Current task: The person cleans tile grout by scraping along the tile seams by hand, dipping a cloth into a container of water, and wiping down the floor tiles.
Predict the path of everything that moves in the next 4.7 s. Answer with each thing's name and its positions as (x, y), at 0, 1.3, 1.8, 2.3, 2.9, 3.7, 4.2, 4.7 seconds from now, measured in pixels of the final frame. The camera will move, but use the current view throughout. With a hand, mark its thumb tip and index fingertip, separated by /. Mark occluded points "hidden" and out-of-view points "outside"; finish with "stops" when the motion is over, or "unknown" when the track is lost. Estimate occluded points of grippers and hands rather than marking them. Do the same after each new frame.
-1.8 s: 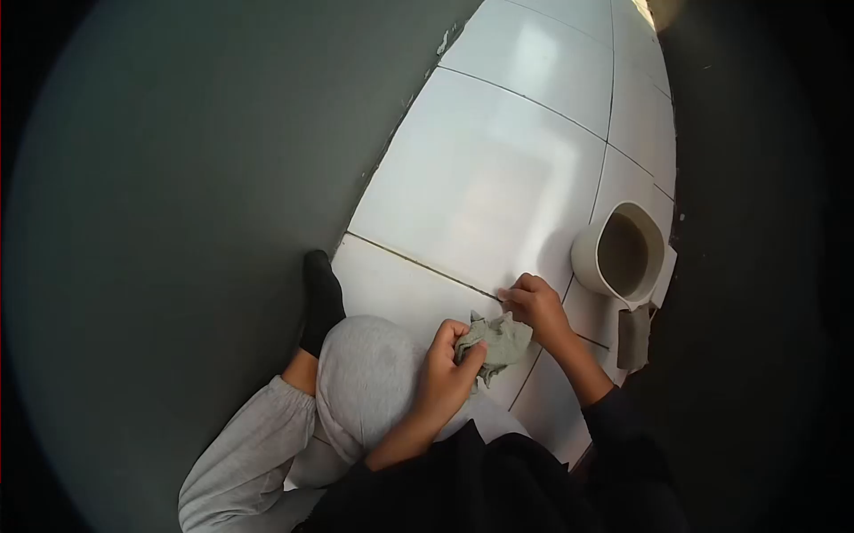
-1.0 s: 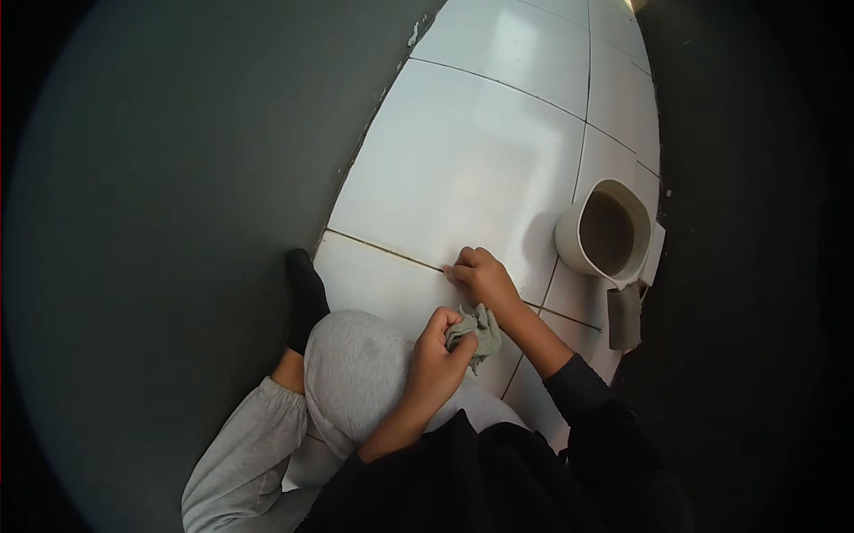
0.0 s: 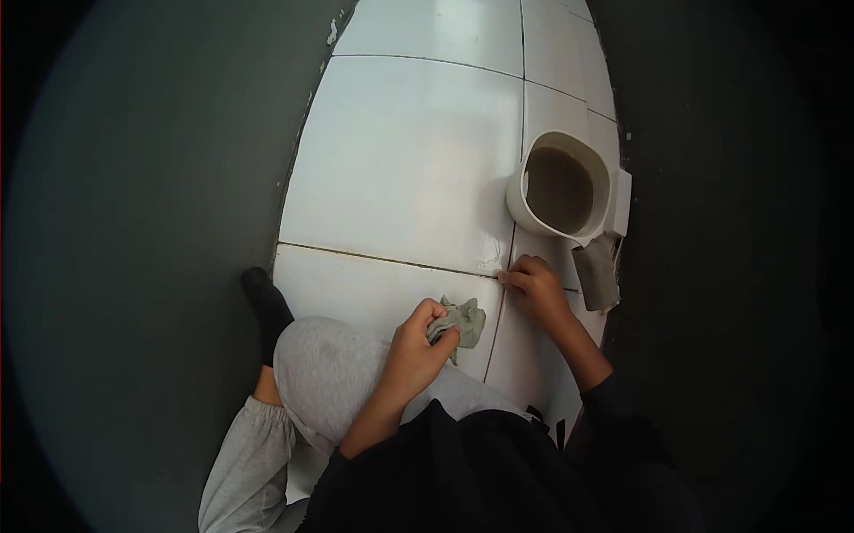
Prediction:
gray-green cloth: (459, 324) (453, 326) (453, 327) (450, 327) (449, 326) (450, 327) (449, 326) (443, 331)
right hand: (504, 280)/(505, 277) (476, 275)/(470, 272) (477, 280)/(470, 276) (470, 279)/(469, 279) (478, 282)/(471, 276) (465, 280)/(459, 274) (460, 276)/(459, 276) (468, 277)/(467, 279)

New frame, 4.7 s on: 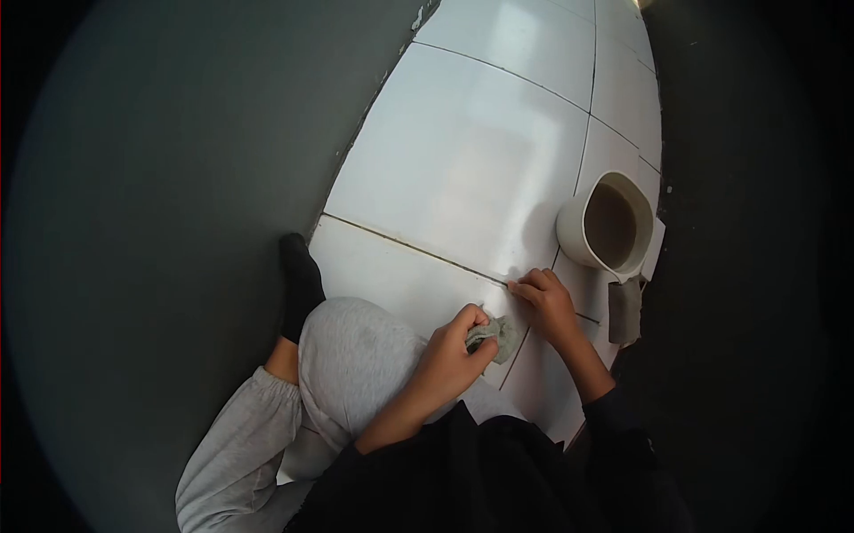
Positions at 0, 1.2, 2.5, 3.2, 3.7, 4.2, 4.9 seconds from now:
gray-green cloth: (494, 337) (496, 343) (441, 305) (436, 311) stops
left hand: (491, 339)/(483, 332) (495, 339)/(484, 329) (454, 324)/(440, 308) (445, 319)/(431, 307) (444, 320)/(432, 306) stops
right hand: (515, 290)/(514, 291) (537, 300)/(529, 290) (423, 255)/(415, 251) (383, 239)/(372, 231) (394, 244)/(382, 236) (434, 262)/(421, 254) (378, 240)/(369, 236)

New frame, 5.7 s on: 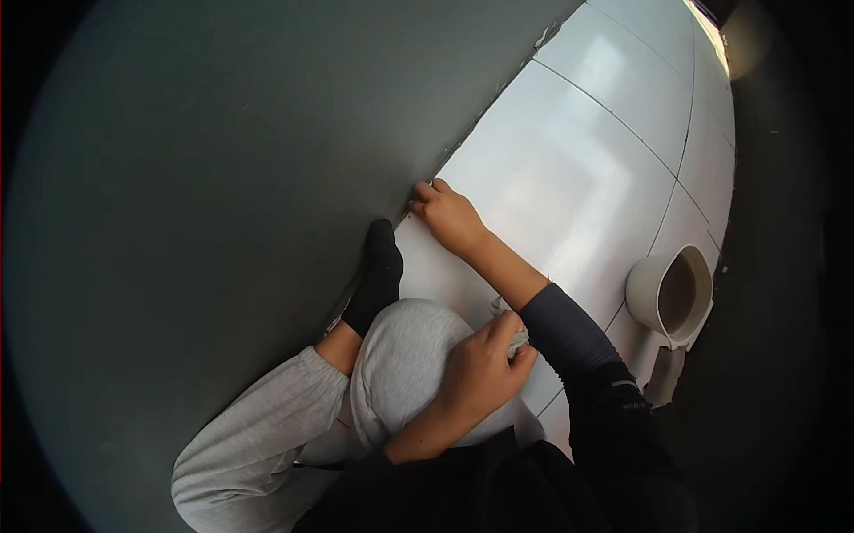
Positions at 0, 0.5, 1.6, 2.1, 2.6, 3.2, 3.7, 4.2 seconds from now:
right hand: (424, 215)/(416, 209) (437, 220)/(428, 214) (444, 224)/(437, 222) (443, 229)/(438, 225) (441, 226)/(438, 223) (429, 218)/(425, 215) (433, 217)/(428, 214) (436, 218)/(430, 215)

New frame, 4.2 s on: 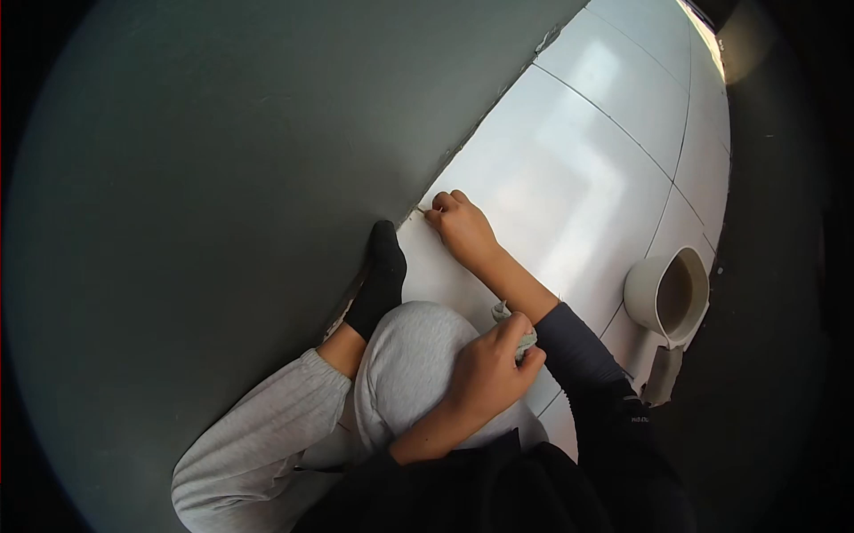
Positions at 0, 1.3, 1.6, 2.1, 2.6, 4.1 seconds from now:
right hand: (439, 222)/(432, 219) (439, 222)/(433, 220) (451, 232)/(444, 228) (468, 246)/(459, 239) (496, 268)/(488, 261) (514, 280)/(507, 272)

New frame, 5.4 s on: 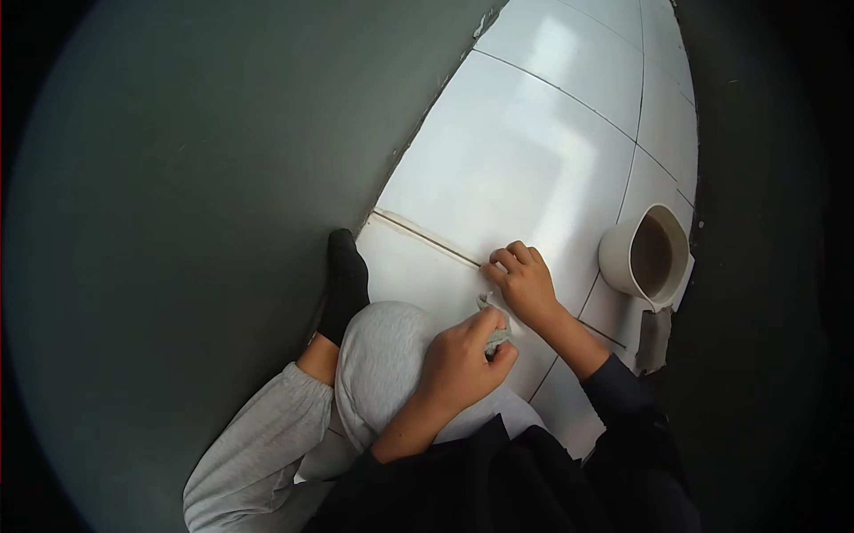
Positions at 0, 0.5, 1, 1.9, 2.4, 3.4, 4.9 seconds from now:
gray-green cloth: (499, 330) (501, 340) (512, 334) (509, 332) (512, 329) (486, 329) (581, 308)
left hand: (504, 339)/(496, 325) (508, 347)/(502, 332) (505, 346)/(501, 334) (506, 341)/(500, 328) (505, 342)/(501, 329) (483, 334)/(479, 328) (570, 347)/(588, 320)
right hand: (497, 278)/(494, 272) (456, 256)/(454, 254) (532, 300)/(529, 292) (547, 305)/(543, 298) (544, 305)/(540, 296) (385, 217)/(380, 217) (601, 343)/(611, 320)

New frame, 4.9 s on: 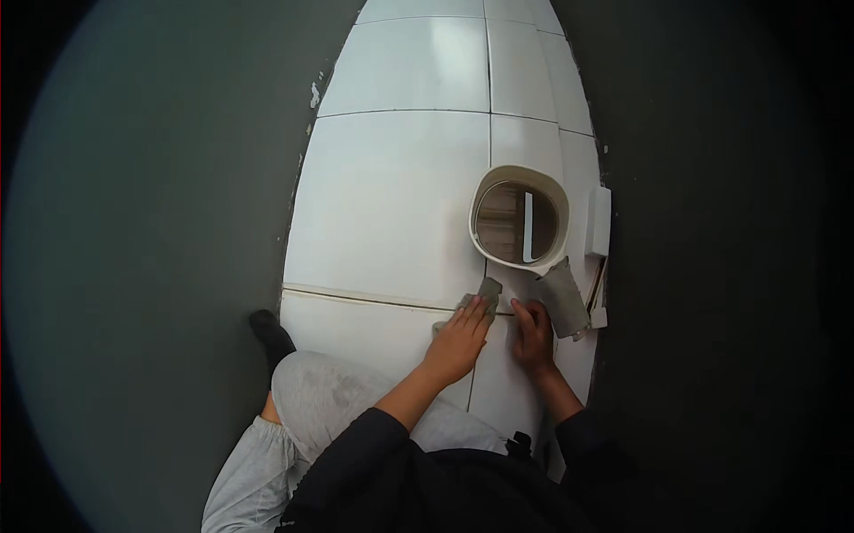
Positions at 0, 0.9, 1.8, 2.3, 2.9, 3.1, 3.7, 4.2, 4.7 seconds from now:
gray-green cloth: (478, 301) (432, 308) (371, 304) (335, 305) (296, 292) (294, 290) (288, 285) (275, 292) (523, 216)
left hand: (483, 341)/(489, 310) (468, 355)/(452, 305) (418, 337)/(386, 296) (390, 318)/(346, 289) (342, 305)/(306, 282) unknown
right hand: (521, 326)/(512, 300) (513, 323)/(506, 304) (464, 295)/(453, 276) (461, 297)/(449, 278) (458, 298)/(447, 281) (458, 299)/(447, 280) (454, 298)/(445, 281) (457, 297)/(449, 280) (458, 315)/(449, 297)

